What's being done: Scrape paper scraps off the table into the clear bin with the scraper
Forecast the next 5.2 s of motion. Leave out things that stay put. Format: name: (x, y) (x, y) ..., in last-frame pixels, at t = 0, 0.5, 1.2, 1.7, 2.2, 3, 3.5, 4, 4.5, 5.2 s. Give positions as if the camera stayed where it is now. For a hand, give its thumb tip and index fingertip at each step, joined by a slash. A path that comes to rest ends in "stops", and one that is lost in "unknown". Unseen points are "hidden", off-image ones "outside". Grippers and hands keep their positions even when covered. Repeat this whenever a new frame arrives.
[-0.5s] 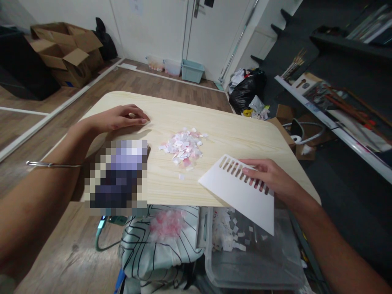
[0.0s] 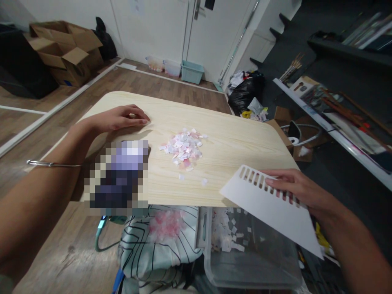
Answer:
white slotted plastic scraper: (271, 206) (268, 207) (227, 185) (260, 203) (275, 210) (253, 200) (276, 210) (222, 175) (225, 177) (222, 186)
right hand: (255, 180)/(249, 178) (251, 186)/(244, 179) (225, 168)/(225, 154) (255, 177)/(248, 169) (270, 181)/(262, 170) (251, 177)/(241, 168) (271, 183)/(262, 171) (229, 160)/(220, 147) (233, 162)/(223, 148) (227, 168)/(217, 155)

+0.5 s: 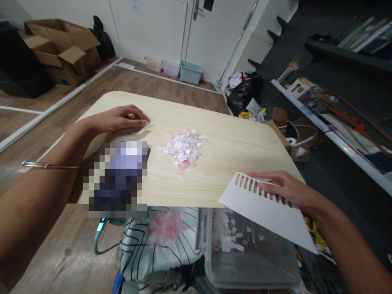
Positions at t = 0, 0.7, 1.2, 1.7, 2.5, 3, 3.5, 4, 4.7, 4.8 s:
white slotted plastic scraper: (268, 207) (227, 186) (260, 203) (275, 210) (253, 201) (276, 211) (222, 176) (225, 178) (222, 186) (219, 186)
right hand: (251, 187)/(243, 180) (225, 169)/(224, 154) (255, 178)/(248, 170) (270, 182)/(261, 171) (251, 178)/(241, 168) (271, 184)/(262, 172) (229, 161)/(220, 148) (233, 162)/(223, 149) (227, 169)/(217, 156) (227, 170)/(217, 157)

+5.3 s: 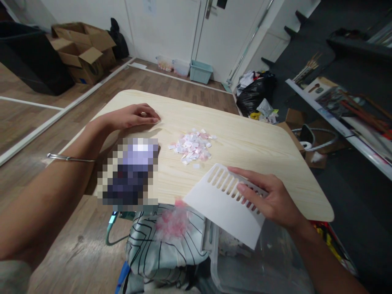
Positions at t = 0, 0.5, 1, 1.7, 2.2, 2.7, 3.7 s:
white slotted plastic scraper: (227, 203) (223, 199) (246, 177) (237, 184) (222, 206) (238, 171) (225, 199)
right hand: (236, 182)/(222, 169) (233, 181)/(219, 166) (253, 162)/(248, 148) (241, 167)/(235, 153) (229, 182)/(217, 170) (244, 156)/(239, 143) (233, 180)/(224, 166)

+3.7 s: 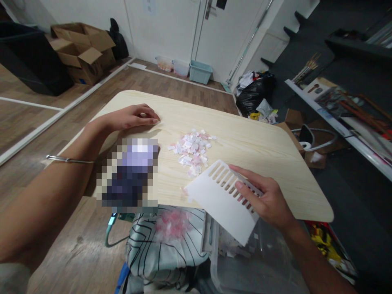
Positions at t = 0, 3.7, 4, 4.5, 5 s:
white slotted plastic scraper: (225, 200) (302, 224) (280, 200) (238, 189) (243, 190)
left hand: (158, 124)/(160, 124) (223, 245)/(230, 244) (225, 233)/(227, 238) (100, 118)/(101, 119) (116, 105)/(113, 111)
right hand: (234, 181)/(224, 167) (318, 205)/(323, 192) (292, 182)/(289, 167) (246, 169)/(235, 157) (248, 171)/(236, 159)

